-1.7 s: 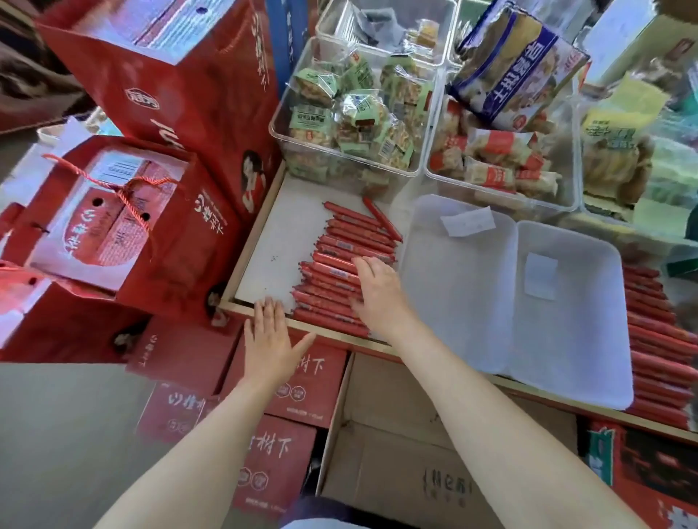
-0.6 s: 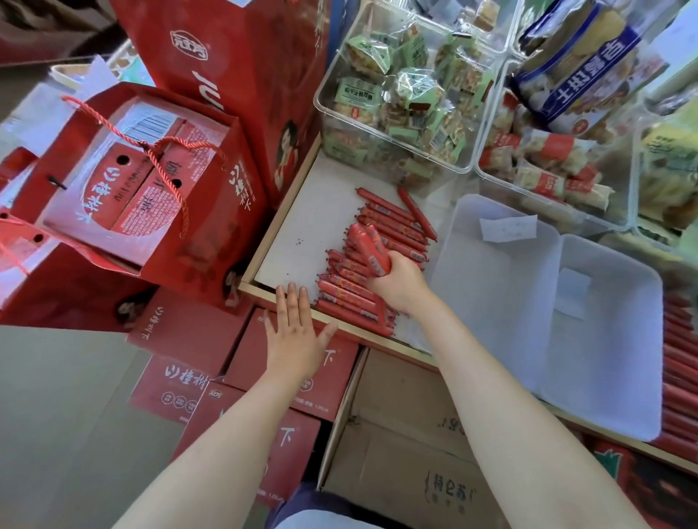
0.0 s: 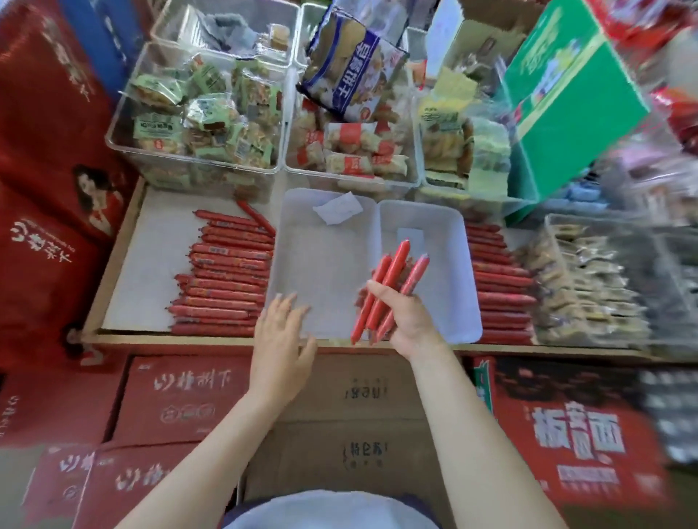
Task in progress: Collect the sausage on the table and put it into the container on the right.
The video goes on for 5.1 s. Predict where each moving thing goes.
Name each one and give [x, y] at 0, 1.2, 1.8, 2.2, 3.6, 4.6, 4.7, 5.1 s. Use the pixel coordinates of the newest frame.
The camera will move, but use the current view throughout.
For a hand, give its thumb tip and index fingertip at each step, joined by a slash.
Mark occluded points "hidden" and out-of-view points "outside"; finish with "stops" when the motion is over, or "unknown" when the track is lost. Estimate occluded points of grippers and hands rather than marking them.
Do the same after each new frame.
bunch of red sausages: [389, 292] [413, 328] [420, 326] stops
bunch of red sausages: hidden hidden hidden [205, 286] [204, 290] [422, 294] [414, 296] [409, 303]
left hand: [311, 335]/[306, 308] [389, 346]/[389, 309] [221, 369]/[205, 337] [205, 387]/[207, 339] [207, 369]/[205, 328] [372, 368]/[371, 322] stops
right hand: [368, 286]/[367, 278] [418, 318]/[410, 312] [256, 299]/[247, 288] [219, 312]/[224, 279] [211, 307]/[218, 304] [437, 303]/[429, 302] [432, 303]/[420, 302] [411, 315]/[406, 295]

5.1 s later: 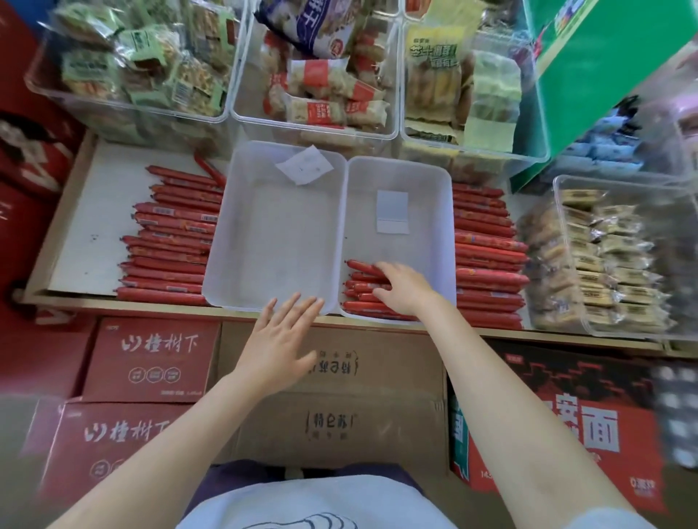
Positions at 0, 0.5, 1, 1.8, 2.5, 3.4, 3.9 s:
bunch of red sausages: hidden [159, 229] [159, 224] [164, 223] [374, 244] [379, 260] [367, 258]
left hand: [319, 344]/[320, 293] [171, 339]/[142, 303] [143, 343]/[143, 313] [136, 322]/[132, 294] [319, 310]/[307, 274] [353, 281]/[342, 241] [327, 276]/[316, 237]
right hand: [374, 289]/[374, 266] [234, 245]/[224, 235] [161, 248]/[180, 201] [155, 214]/[160, 222] [390, 257]/[380, 240] [369, 273]/[368, 249] [360, 250]/[364, 225]

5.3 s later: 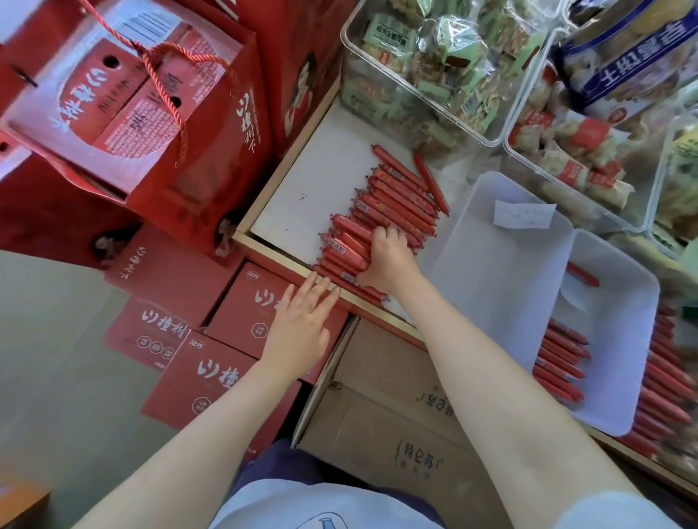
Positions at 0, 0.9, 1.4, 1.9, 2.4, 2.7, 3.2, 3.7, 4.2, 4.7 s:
bunch of red sausages: [351, 244] [592, 303] [550, 347] [550, 340] [562, 352] [562, 352] [562, 352] [562, 352] [562, 352] hidden
bunch of red sausages: hidden hidden hidden hidden [368, 255] [368, 255] [350, 247] [353, 245] [398, 228] [580, 326]
left hand: [318, 328]/[334, 287] [490, 376]/[491, 332] [537, 404]/[535, 351] [537, 404]/[540, 351] [451, 337]/[443, 295] [335, 319]/[325, 280] [312, 332]/[325, 285] [313, 333]/[325, 283] [319, 325]/[326, 280] [510, 396]/[506, 347]
right hand: [357, 279]/[379, 237] [575, 329]/[593, 313] [542, 388]/[564, 342] [555, 362]/[558, 331] [539, 311]/[538, 295] [429, 274]/[431, 251] [349, 284]/[371, 234] [357, 274]/[372, 240] [382, 246]/[390, 242] [594, 350]/[600, 341]

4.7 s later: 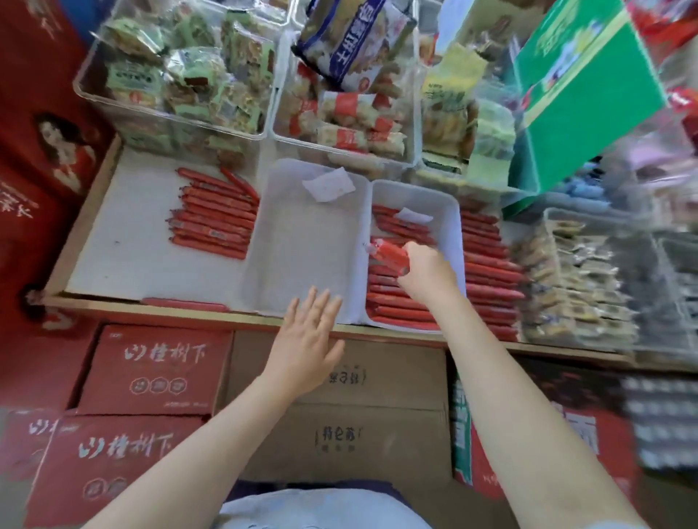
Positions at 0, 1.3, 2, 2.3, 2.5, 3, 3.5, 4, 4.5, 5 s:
bunch of red sausages: [390, 256] [403, 291] [403, 291] [403, 291] [403, 291] [403, 291] [403, 291] [403, 291] [403, 291] hidden
red sausage: [185, 304] [185, 304] [186, 256] [185, 263] [188, 268] [192, 275] [194, 275] [271, 252] hidden hidden
bunch of red sausages: [209, 237] [209, 237] [194, 232] [193, 241] [190, 248] [192, 253] [193, 251] [295, 249] [407, 257] [404, 258]
left hand: [341, 338]/[335, 298] [163, 361]/[153, 311] [167, 359]/[154, 314] [169, 359]/[156, 313] [170, 359]/[153, 313] [174, 356]/[151, 311] [174, 356]/[152, 310] [216, 313]/[203, 284] [340, 324]/[331, 300] [322, 308]/[323, 284]
right hand: [405, 272]/[408, 262] [180, 303]/[197, 288] [189, 267]/[213, 221] [179, 278]/[213, 230] [174, 278]/[207, 250] [174, 283]/[201, 264] [192, 275]/[204, 260] [268, 244]/[267, 247] [418, 274]/[418, 253] [345, 255]/[356, 235]

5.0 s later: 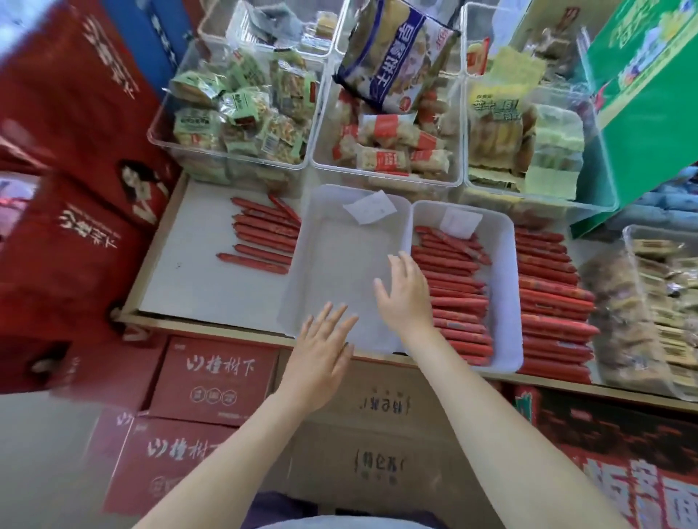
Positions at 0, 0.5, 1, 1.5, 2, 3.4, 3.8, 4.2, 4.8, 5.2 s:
bunch of red sausages: [258, 252] [267, 257] [274, 265] [250, 278] [337, 306] [446, 308] stops
bunch of red sausages: [265, 226] [265, 226] [265, 226] [265, 226] [265, 226] [265, 226] [269, 233] [276, 236] [252, 272] [371, 307]
left hand: [351, 337]/[354, 311] [274, 272]/[263, 231] [276, 283]/[266, 251] [262, 263]/[257, 268] [355, 281]/[370, 291] [253, 274]/[253, 256] [277, 252]/[265, 215] [283, 251]/[264, 223] [271, 259]/[265, 265] [378, 301]/[383, 285]
right hand: [378, 281]/[391, 259] [279, 264]/[325, 254] [282, 266]/[324, 258] [290, 252]/[325, 252] [324, 321]/[321, 313] [310, 294]/[333, 261] [311, 296]/[334, 262] [311, 296]/[333, 262] [316, 257]/[340, 245] [380, 270]/[347, 284]

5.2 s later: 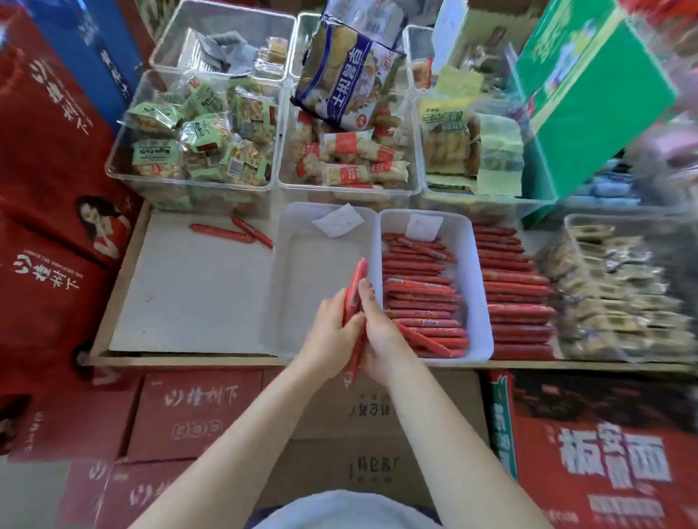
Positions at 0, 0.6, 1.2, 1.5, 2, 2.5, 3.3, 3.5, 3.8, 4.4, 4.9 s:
bunch of red sausages: [354, 316] [429, 273] [435, 281] [435, 281] [435, 281] [435, 281] [435, 281] hidden hidden hidden hidden
pair of red sausages: [237, 232] [237, 232] [237, 232] [237, 232] [229, 238] [219, 258] [389, 294] [431, 295] [436, 280] [432, 287] [432, 287]
left hand: [361, 310]/[364, 294] [356, 347]/[340, 332] [246, 327]/[231, 311] [233, 334]/[207, 311] [253, 349]/[205, 310] [253, 349]/[205, 310] [348, 341]/[338, 309] [409, 356]/[388, 310] [417, 359]/[388, 309] [412, 357]/[390, 309] [408, 353]/[387, 309]
right hand: [360, 281]/[330, 297] [438, 288]/[435, 271] [351, 286]/[350, 280] [255, 249]/[251, 244] [226, 239]/[219, 217] [226, 275]/[240, 269] [380, 293]/[377, 286] [454, 302]/[437, 290] [410, 341]/[416, 289] [427, 306]/[427, 275] [465, 351]/[455, 347]

